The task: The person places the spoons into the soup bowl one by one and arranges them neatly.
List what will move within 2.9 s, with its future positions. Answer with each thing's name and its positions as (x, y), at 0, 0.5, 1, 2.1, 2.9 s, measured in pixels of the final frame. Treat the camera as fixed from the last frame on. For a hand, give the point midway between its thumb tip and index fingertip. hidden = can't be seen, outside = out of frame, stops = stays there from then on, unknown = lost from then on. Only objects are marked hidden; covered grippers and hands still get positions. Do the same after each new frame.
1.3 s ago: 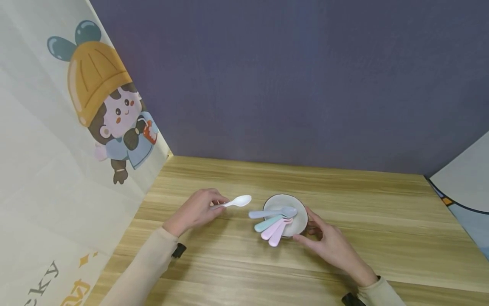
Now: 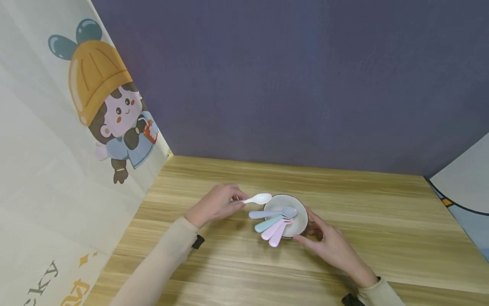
white plastic spoon: (252, 200) (260, 201) (266, 202) (280, 207) (282, 210)
left hand: (248, 203) (256, 203) (262, 204) (276, 211) (279, 210)

